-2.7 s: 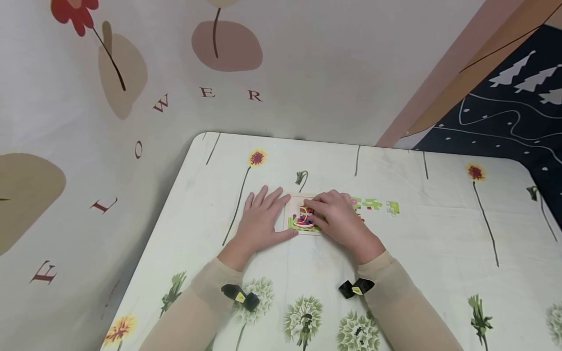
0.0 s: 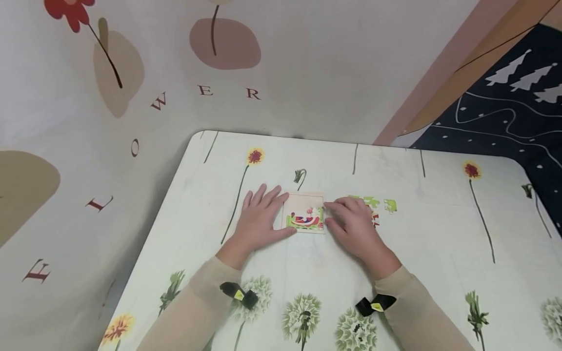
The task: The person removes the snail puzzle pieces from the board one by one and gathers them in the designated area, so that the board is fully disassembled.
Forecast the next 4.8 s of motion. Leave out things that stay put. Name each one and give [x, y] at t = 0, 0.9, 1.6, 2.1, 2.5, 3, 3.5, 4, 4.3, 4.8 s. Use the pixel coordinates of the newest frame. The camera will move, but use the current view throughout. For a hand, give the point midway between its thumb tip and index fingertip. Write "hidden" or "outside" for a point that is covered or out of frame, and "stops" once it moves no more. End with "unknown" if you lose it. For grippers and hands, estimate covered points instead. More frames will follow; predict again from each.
white and green edge puzzle piece: [316, 212] [316, 212] [315, 212] [315, 212] [317, 211] [316, 210] [317, 211] [354, 211] [386, 215] [390, 219]
right hand: [318, 213] [307, 213] [308, 214] [309, 213] [308, 215] [307, 213] [311, 212] [349, 212] [376, 218] [385, 221]

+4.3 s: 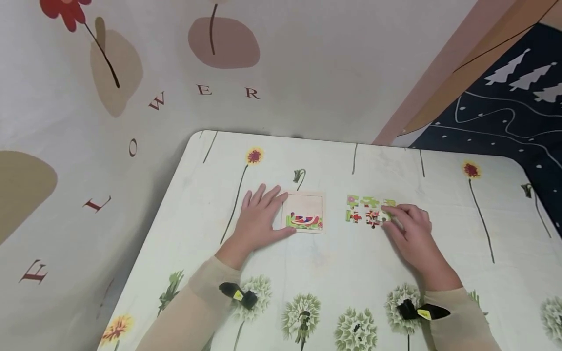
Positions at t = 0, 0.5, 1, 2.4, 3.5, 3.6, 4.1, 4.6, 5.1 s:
green corner puzzle piece: [292, 221] [292, 221] [292, 221] [292, 221] [291, 222] [291, 222] [291, 223] [293, 221] [329, 228]
right hand: [376, 218] [384, 222] [388, 219] [291, 220] [285, 220] [285, 220] [285, 223] [289, 220] [325, 229]

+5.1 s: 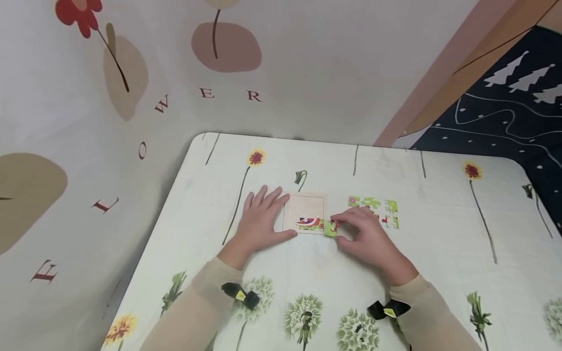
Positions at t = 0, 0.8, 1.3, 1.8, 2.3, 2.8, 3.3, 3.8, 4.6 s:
green corner puzzle piece: [331, 228] [355, 234] stops
red and blue striped puzzle piece: [305, 223] [305, 223] [305, 223] [305, 224] [306, 223] [305, 223] [305, 223] [317, 219] [368, 231]
right hand: [327, 229] [352, 235] [327, 227] [300, 226] [300, 225] [301, 226] [301, 226] [312, 222] [365, 233]

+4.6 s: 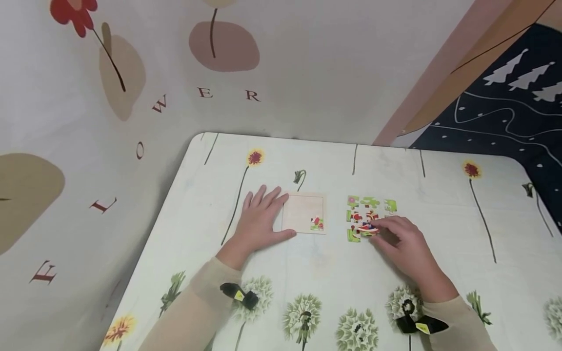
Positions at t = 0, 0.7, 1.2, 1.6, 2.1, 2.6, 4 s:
green and pink corner puzzle piece: [317, 224] [317, 224] [317, 224] [317, 224] [317, 224] [316, 224] [331, 220]
right hand: [364, 233] [372, 241] [370, 240] [362, 237] [324, 227] [306, 222] [318, 224]

